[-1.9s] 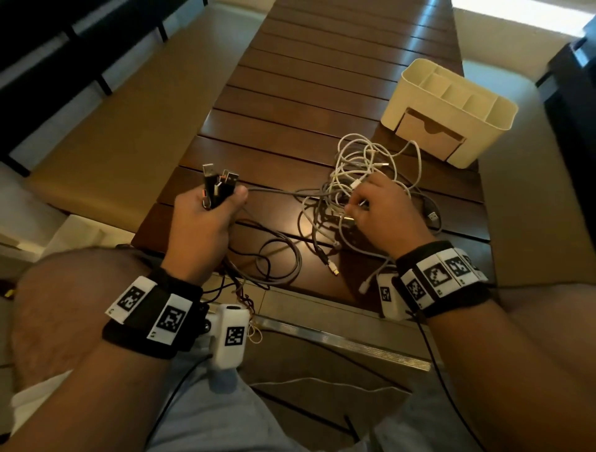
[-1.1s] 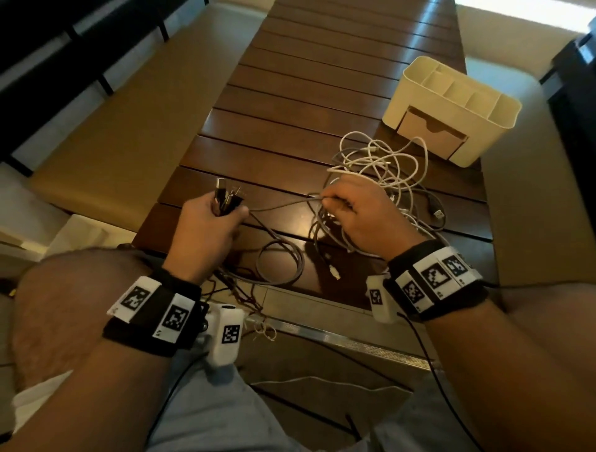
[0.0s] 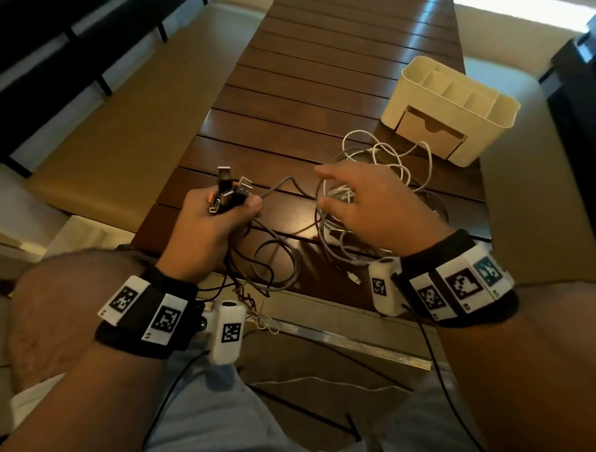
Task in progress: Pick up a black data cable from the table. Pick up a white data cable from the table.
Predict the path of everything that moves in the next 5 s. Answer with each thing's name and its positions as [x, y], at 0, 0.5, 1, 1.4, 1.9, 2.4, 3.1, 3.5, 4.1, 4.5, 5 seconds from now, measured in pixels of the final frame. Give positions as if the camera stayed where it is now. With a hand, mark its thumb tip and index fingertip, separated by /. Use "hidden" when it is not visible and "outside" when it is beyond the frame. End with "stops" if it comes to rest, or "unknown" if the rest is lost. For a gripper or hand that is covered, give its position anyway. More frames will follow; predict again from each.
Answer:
bundle of dark USB cables: [230, 198] [234, 201] [272, 215] [190, 175] [239, 193] [234, 175] [227, 173] [227, 179] [232, 181] [244, 172] [273, 198]
tangle of white and grey cables: [377, 168] [373, 184] [378, 187] [392, 182] [391, 195] stops
left hand: [257, 198]/[250, 216] [255, 202]/[252, 216] [294, 217]/[284, 232] [220, 181]/[216, 196] [268, 204]/[266, 220] [267, 183]/[285, 193] [260, 159]/[274, 190] [253, 165]/[266, 195] [254, 172]/[263, 197] [260, 174]/[273, 181] [275, 204]/[293, 201]
right hand: [319, 196]/[312, 164] [316, 208]/[312, 213] [306, 210]/[299, 211] [334, 196]/[328, 191] [295, 211]/[289, 212] [328, 268]/[322, 262] [291, 337]/[255, 267] [255, 318]/[262, 353] [319, 315]/[289, 251] [278, 266]/[280, 266] [303, 224]/[301, 206]

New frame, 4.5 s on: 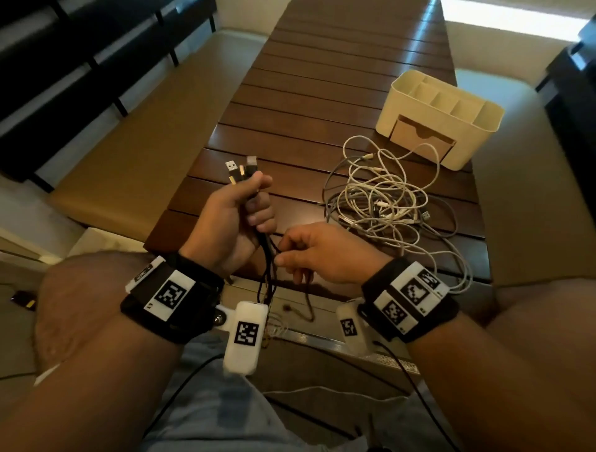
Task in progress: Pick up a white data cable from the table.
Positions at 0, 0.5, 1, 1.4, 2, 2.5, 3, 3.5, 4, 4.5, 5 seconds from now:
bundle of dark USB cables: [244, 175] [272, 199] [291, 224] [292, 222] [291, 223] [290, 217] [288, 217] [285, 214] stops
tangle of white and grey cables: [380, 198] [380, 198] [380, 198] [380, 198] [380, 198] [380, 198] [380, 198] [380, 198] [370, 205] [367, 198] [372, 197]
left hand: [259, 177]/[270, 183] [273, 205]/[290, 202] [308, 239]/[311, 247] [305, 232]/[313, 234] [311, 229]/[316, 225] [297, 220]/[299, 233] [296, 220]/[298, 240] [291, 217]/[299, 229] stops
right hand: [277, 260]/[278, 260] [299, 222]/[297, 207] [291, 225]/[275, 199] [295, 215]/[294, 198] [294, 222]/[298, 220] [319, 204]/[309, 195] [321, 219]/[325, 223] [327, 256]/[330, 258] [372, 211]/[382, 215] [349, 233]/[343, 231] [344, 224]/[352, 224]

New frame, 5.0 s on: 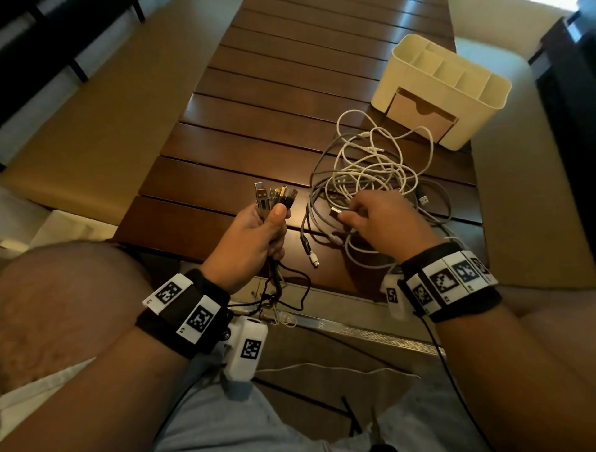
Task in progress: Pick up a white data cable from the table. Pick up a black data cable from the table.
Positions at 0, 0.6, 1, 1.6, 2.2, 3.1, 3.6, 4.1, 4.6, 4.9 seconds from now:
bundle of dark USB cables: [275, 199] [275, 196] [274, 192] [284, 199] [241, 186] [191, 158] [282, 198] [221, 178] [257, 200] [227, 187]
white data cable: [345, 216] [340, 223] [312, 232] [311, 250] [297, 226] [281, 210] [317, 217] [293, 160] [300, 165] [286, 226]
tangle of white and grey cables: [371, 182] [363, 168] [364, 181] [364, 181] [364, 181] [364, 181] [373, 167] [349, 183] [358, 173] [357, 182]
left hand: [282, 204]/[289, 220] [283, 201]/[294, 204] [289, 196]/[287, 201] [310, 222]/[312, 210] [254, 179]/[271, 194] [201, 148]/[223, 164] [310, 211]/[301, 221] [251, 189]/[245, 196] [287, 217]/[276, 223] [254, 190]/[257, 205]
right hand: [340, 211]/[348, 211] [341, 187]/[340, 185] [310, 215]/[312, 207] [303, 217]/[304, 215] [309, 242]/[308, 220] [311, 214]/[310, 216] [315, 195]/[315, 199] [349, 179]/[349, 188] [319, 183]/[312, 171] [314, 217]/[300, 217]

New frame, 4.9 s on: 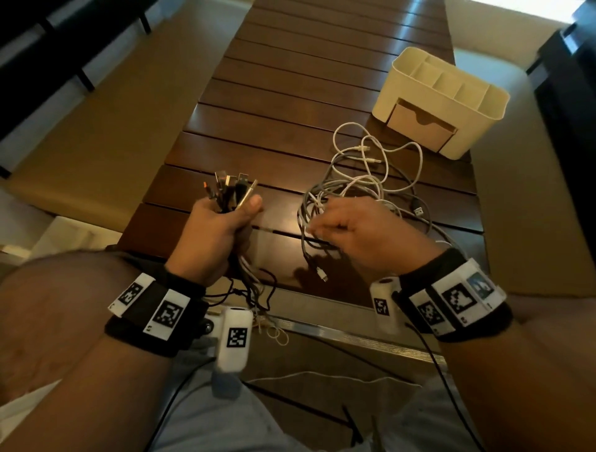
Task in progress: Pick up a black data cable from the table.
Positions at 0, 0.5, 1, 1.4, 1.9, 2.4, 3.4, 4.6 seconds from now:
bundle of dark USB cables: [231, 196] [265, 211] [225, 195] [229, 201] [226, 197] [252, 208] [260, 218] [235, 203]
white data cable: [289, 235] [296, 266] [277, 209] [276, 216] [279, 220] [256, 251] [292, 295] [299, 277]
tangle of white and grey cables: [359, 191] [360, 190] [345, 195] [348, 188] [358, 190] [362, 195] [344, 190] [376, 190]
left hand: [258, 199]/[260, 213] [295, 227]/[286, 239] [258, 210]/[252, 215] [255, 212]/[247, 227] [255, 199]/[252, 198] [280, 214]/[277, 225] [283, 232]/[282, 227] [270, 216]/[263, 226]
right hand: [317, 225]/[303, 226] [305, 219]/[302, 226] [346, 197]/[331, 186] [327, 215]/[317, 224] [321, 221]/[320, 224] [298, 234]/[299, 236] [326, 211]/[320, 215] [307, 200]/[301, 175]

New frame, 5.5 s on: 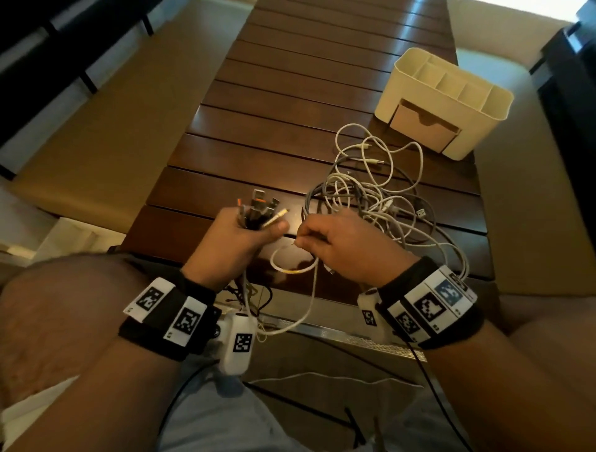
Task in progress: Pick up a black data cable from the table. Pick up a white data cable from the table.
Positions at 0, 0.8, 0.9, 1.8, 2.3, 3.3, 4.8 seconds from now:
bundle of dark USB cables: [259, 213] [202, 194] [200, 193] [226, 201] [276, 221] [225, 203] [209, 196]
white data cable: [303, 270] [271, 228] [271, 227] [291, 245] [309, 250] [267, 226] [261, 199]
tangle of white and grey cables: [368, 200] [356, 191] [357, 190] [359, 192] [360, 185] [375, 189] [357, 212]
left hand: [287, 223]/[283, 231] [241, 208]/[238, 206] [245, 207]/[234, 206] [254, 204]/[250, 216] [299, 234]/[300, 229] [252, 213]/[251, 215] [248, 202]/[251, 193]
right hand: [296, 238]/[298, 241] [333, 220]/[327, 218] [333, 221]/[325, 214] [320, 230]/[315, 234] [307, 214]/[298, 216] [325, 204]/[316, 208] [346, 189]/[340, 188]

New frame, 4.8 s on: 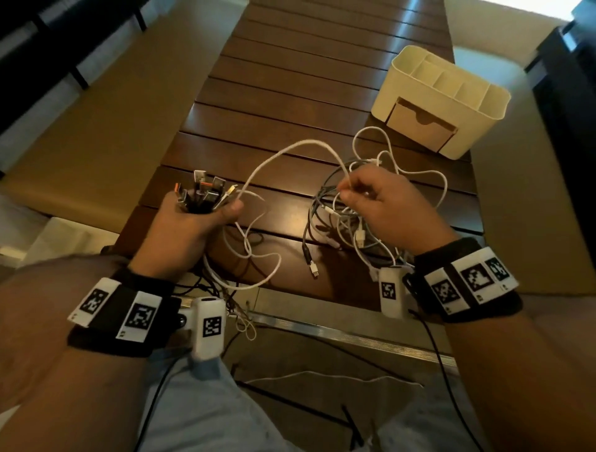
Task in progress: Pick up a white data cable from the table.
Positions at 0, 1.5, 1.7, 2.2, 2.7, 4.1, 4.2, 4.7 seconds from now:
bundle of dark USB cables: [203, 198] [247, 234] [242, 229] [226, 215] [210, 208] stops
white data cable: [256, 200] [287, 287] [282, 281] [267, 264] stops
tangle of white and grey cables: [354, 212] [377, 213] stops
left hand: [243, 203]/[246, 194] [279, 251]/[258, 264] [273, 241]/[270, 253] [256, 223]/[258, 234] [242, 217]/[240, 225] [248, 215]/[241, 227] [244, 216]/[242, 227] [250, 219]/[233, 230]
right hand: [343, 190]/[336, 188] [303, 247]/[304, 264] [307, 256]/[299, 255] [287, 265]/[282, 262] [293, 249]/[303, 245] [298, 259]/[295, 256] [297, 260]/[296, 256] [306, 278]/[303, 271]

